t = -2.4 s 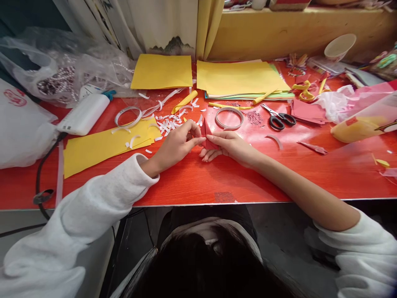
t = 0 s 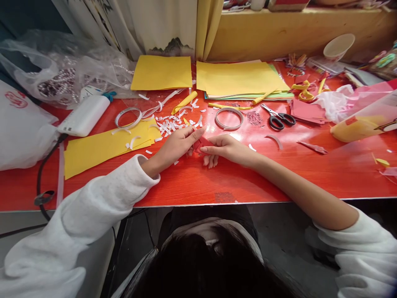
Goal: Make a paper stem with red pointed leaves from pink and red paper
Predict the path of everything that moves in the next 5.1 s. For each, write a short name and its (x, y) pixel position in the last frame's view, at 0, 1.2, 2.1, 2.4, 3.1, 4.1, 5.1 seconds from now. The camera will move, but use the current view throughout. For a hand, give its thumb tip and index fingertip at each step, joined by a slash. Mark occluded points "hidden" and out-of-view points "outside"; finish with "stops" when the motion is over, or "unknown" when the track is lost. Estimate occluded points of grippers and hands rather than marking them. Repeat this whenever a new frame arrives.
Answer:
left hand: (206, 131)/(198, 145) (201, 137)/(204, 121) (202, 139)/(204, 130) (204, 138)/(199, 144) (205, 139)/(200, 145) (209, 138)/(196, 148) (205, 133)/(193, 148)
right hand: (198, 150)/(201, 157) (206, 134)/(205, 141) (202, 142)/(202, 148) (202, 143)/(201, 148) (200, 144)/(207, 149) (199, 149)/(207, 154) (200, 152)/(210, 156)

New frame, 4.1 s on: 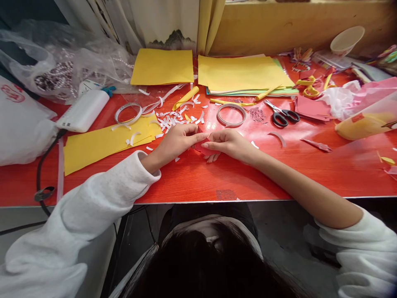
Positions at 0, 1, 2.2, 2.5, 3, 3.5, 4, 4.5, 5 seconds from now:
folded red paper leaf: (201, 142) (199, 146) (199, 144) (199, 143) (206, 128) (206, 128) (204, 122) (205, 123) (206, 125)
left hand: (211, 135)/(197, 144) (207, 130)/(194, 145) (204, 121)/(190, 145) (205, 126)/(189, 137) (208, 126)/(203, 135) (209, 132)/(202, 136) (206, 127)/(202, 130) (209, 130)/(202, 132) (212, 134)/(202, 136)
right hand: (200, 145)/(209, 151) (201, 149)/(212, 153) (201, 145)/(205, 151) (201, 145)/(207, 150) (211, 129)/(211, 132) (212, 128)/(211, 127) (214, 134)/(206, 128) (214, 136)/(210, 136) (211, 132)/(212, 133)

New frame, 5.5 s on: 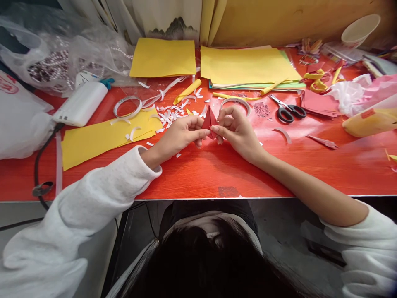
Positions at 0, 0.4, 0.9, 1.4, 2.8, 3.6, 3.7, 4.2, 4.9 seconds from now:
folded red paper leaf: (210, 122) (210, 122) (207, 120) (205, 120) (204, 125) (205, 130) (205, 130) (203, 130) (203, 127)
left hand: (213, 132)/(208, 134) (213, 133)/(208, 137) (212, 125)/(203, 134) (214, 126)/(203, 135) (215, 126)/(207, 136) (214, 129)/(204, 140) (213, 129)/(204, 140) (210, 123)/(200, 133) (211, 129)/(206, 133)
right hand: (212, 128)/(222, 122) (214, 125)/(223, 125) (212, 125)/(214, 126) (207, 132)/(211, 141) (212, 130)/(211, 142) (214, 126)/(217, 136) (214, 125)/(218, 137) (208, 131)/(213, 141) (205, 136)/(208, 140)

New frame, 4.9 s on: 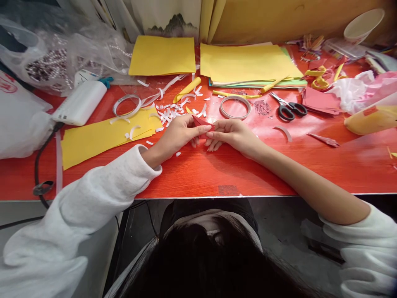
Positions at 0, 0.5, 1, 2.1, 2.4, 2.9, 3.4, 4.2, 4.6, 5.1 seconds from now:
folded red paper leaf: (202, 125) (207, 131) (206, 133) (209, 132) (210, 130) (212, 127) (213, 127) (207, 130) stops
left hand: (211, 127)/(205, 131) (212, 127)/(207, 127) (210, 126)/(208, 132) (208, 131)/(209, 126) (205, 128)/(213, 121) (206, 126)/(211, 120) (205, 127)/(209, 123) (205, 121)/(207, 123) (207, 125)/(206, 133) (207, 126)/(206, 134)
right hand: (205, 134)/(208, 138) (208, 130)/(208, 125) (209, 127)/(210, 137) (210, 132)/(211, 131) (215, 128)/(214, 123) (220, 127)/(214, 120) (220, 126)/(215, 119) (212, 127)/(213, 126) (210, 126)/(210, 128) (207, 127)/(208, 134)

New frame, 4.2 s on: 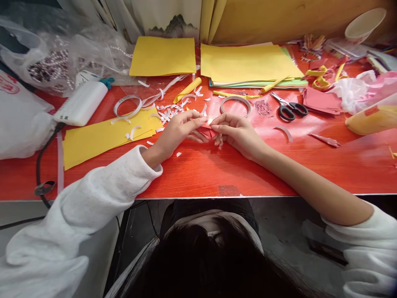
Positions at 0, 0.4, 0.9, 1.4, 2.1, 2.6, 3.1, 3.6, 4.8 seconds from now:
left hand: (206, 121)/(208, 124) (208, 125)/(207, 134) (208, 127)/(207, 135) (207, 125)/(204, 133) (207, 123)/(200, 136) (207, 122)/(199, 137) (207, 127)/(201, 137) (209, 127)/(203, 138) (202, 119)/(200, 129)
right hand: (213, 127)/(214, 127) (211, 126)/(211, 128) (208, 127)/(209, 134) (209, 126)/(211, 135) (210, 126)/(211, 134) (210, 127)/(212, 135) (209, 124)/(210, 133) (211, 125)/(217, 135) (213, 122)/(218, 131)

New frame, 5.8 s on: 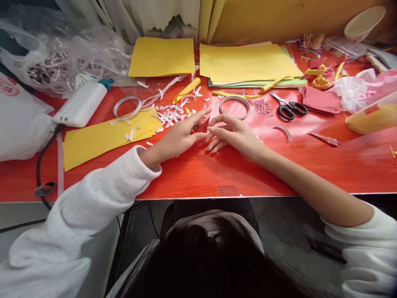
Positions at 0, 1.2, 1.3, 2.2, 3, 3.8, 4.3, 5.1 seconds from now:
folded red paper leaf: (203, 126) (207, 129) (207, 129) (206, 129) (210, 131) (209, 128) (212, 128) (213, 133)
left hand: (210, 136)/(215, 117) (203, 132)/(209, 124) (204, 133)/(209, 124) (206, 133)/(210, 123) (206, 130)/(211, 123) (206, 128)/(210, 121) (210, 129)/(216, 124) (213, 129)/(213, 131)
right hand: (208, 130)/(210, 128) (215, 118)/(217, 126) (214, 120)/(217, 127) (213, 125)/(213, 123) (218, 129)/(214, 124) (217, 125)/(211, 125) (220, 126)/(218, 128) (216, 132)/(212, 136)

